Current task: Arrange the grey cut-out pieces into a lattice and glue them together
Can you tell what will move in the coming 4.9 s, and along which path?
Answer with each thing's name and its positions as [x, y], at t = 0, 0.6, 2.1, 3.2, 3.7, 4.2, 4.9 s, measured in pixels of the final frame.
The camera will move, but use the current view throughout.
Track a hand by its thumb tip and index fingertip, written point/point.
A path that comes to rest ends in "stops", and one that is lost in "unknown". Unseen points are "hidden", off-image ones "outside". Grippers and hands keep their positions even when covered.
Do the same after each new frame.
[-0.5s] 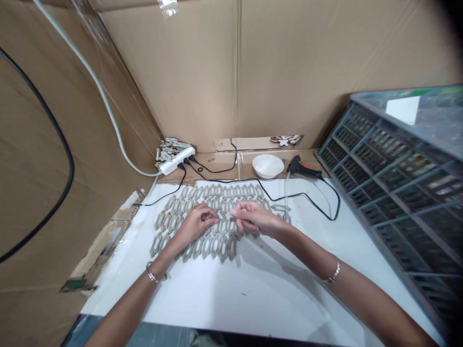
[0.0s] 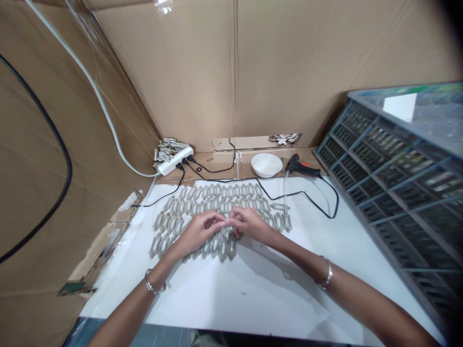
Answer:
left hand: [225, 222]/[226, 225] [220, 218]/[224, 218] [230, 217]/[230, 216] [234, 219]/[234, 220] [234, 219]/[233, 221] [235, 223]/[234, 223] [239, 250]/[237, 236]
right hand: [226, 222]/[231, 225] [229, 212]/[232, 218] [226, 218]/[236, 220] [245, 203]/[239, 195] [244, 197]/[242, 199] [247, 194]/[241, 203] [237, 214]/[242, 218]

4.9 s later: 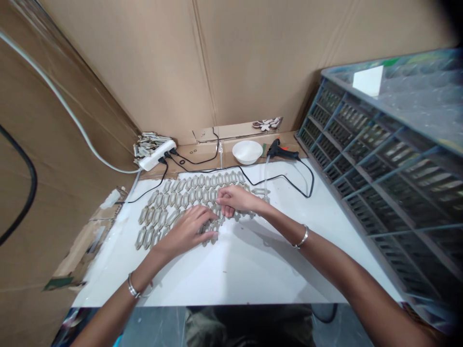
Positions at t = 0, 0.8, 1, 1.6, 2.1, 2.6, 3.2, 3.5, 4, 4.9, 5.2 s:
left hand: [218, 234]/[218, 222] [216, 245]/[220, 226] [216, 246]/[220, 225] [216, 246]/[222, 224] [216, 247]/[221, 224] [223, 243]/[224, 227] [246, 166]/[246, 164] [253, 150]/[257, 146] [258, 153]/[260, 148] [260, 149]/[258, 146] [258, 145]/[256, 146]
right hand: [216, 201]/[221, 204] [220, 214]/[223, 214] [220, 213]/[221, 213] [220, 212]/[222, 213] [217, 208]/[221, 207] [236, 166]/[239, 172] [308, 118]/[308, 113] [327, 109]/[330, 104] [336, 105]/[339, 100] [330, 108]/[328, 106] [328, 109]/[326, 107]

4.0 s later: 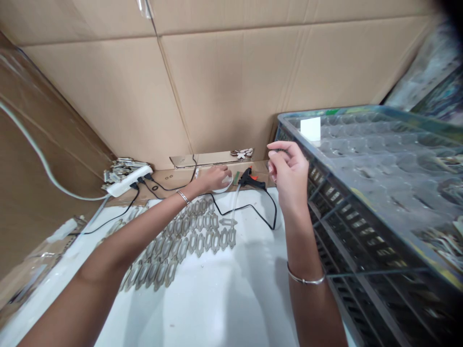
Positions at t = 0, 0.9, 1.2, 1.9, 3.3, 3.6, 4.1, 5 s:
left hand: [228, 182]/[231, 177] [230, 179]/[230, 175] [229, 174]/[228, 175] [229, 176]/[229, 176] [211, 197]/[213, 202] [200, 201]/[199, 205] [224, 169]/[223, 167] [225, 174]/[225, 177]
right hand: [270, 153]/[271, 149] [267, 155]/[265, 153] [265, 155]/[263, 154] [265, 155]/[263, 154] [203, 187]/[204, 196] [191, 191]/[196, 202] [226, 173]/[227, 175] [255, 156]/[255, 159]

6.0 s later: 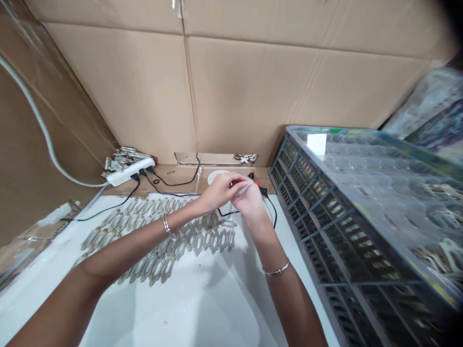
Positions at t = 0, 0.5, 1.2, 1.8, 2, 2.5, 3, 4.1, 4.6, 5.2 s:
bunch of small translucent white pieces: [244, 190] [233, 192] [217, 194] [210, 194] [208, 194] [204, 193] [214, 186] [213, 189] [202, 194] [209, 191]
left hand: [249, 184]/[252, 185] [241, 188]/[240, 189] [218, 192]/[220, 196] [209, 189]/[206, 184] [209, 188]/[204, 185] [205, 189]/[201, 185] [198, 223]/[197, 221] [196, 238]/[194, 236] [197, 195]/[198, 194] [201, 225]/[200, 223]
right hand: [236, 175]/[237, 176] [235, 178]/[237, 179] [216, 176]/[214, 189] [207, 179]/[209, 187] [206, 181]/[209, 186] [203, 183]/[206, 188] [214, 178]/[212, 179] [212, 180]/[214, 183] [199, 189]/[205, 195] [203, 185]/[211, 193]

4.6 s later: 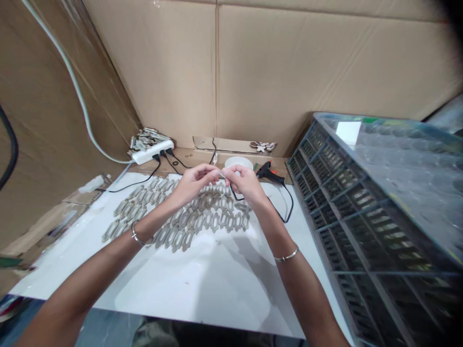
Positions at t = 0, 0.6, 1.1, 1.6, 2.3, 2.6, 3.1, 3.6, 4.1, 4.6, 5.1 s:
bunch of small translucent white pieces: [224, 174] [232, 172] [232, 173] [230, 170] [223, 180] [224, 177] [244, 176] [247, 175] [245, 170] [230, 176] [239, 170]
left hand: [221, 174]/[220, 175] [220, 205]/[219, 203] [220, 221]/[217, 220] [222, 214]/[222, 207] [220, 175]/[218, 176] [216, 173]/[212, 175] [227, 212]/[225, 210] [225, 216]/[225, 215] [226, 214]/[227, 210] [231, 179]/[227, 176] [236, 217]/[233, 216]
right hand: [223, 169]/[227, 176] [227, 165]/[232, 174] [229, 164]/[234, 174] [227, 165]/[234, 177] [220, 172]/[226, 187] [224, 169]/[228, 185] [241, 162]/[241, 171] [241, 167]/[244, 164] [239, 159]/[246, 165] [226, 169]/[234, 177] [235, 162]/[240, 171]

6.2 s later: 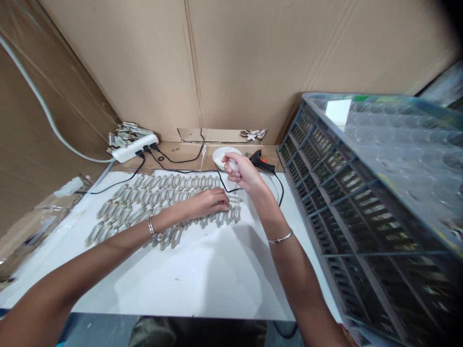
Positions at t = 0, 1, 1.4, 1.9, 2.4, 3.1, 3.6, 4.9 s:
bunch of small translucent white pieces: [232, 165] [223, 165] [222, 169] [218, 168] [221, 173] [215, 170] [213, 170] [229, 162]
left hand: [229, 209]/[228, 208] [224, 225]/[218, 217] [215, 174]/[215, 180] [221, 171]/[214, 165] [219, 172]/[212, 167] [214, 164]/[209, 174] [209, 162]/[208, 170] [232, 210]/[230, 213]
right hand: [224, 153]/[226, 160] [221, 165]/[222, 159] [216, 160]/[223, 165] [210, 160]/[221, 170] [211, 166]/[216, 171] [211, 166]/[212, 169] [210, 167]/[207, 168] [222, 157]/[227, 160]

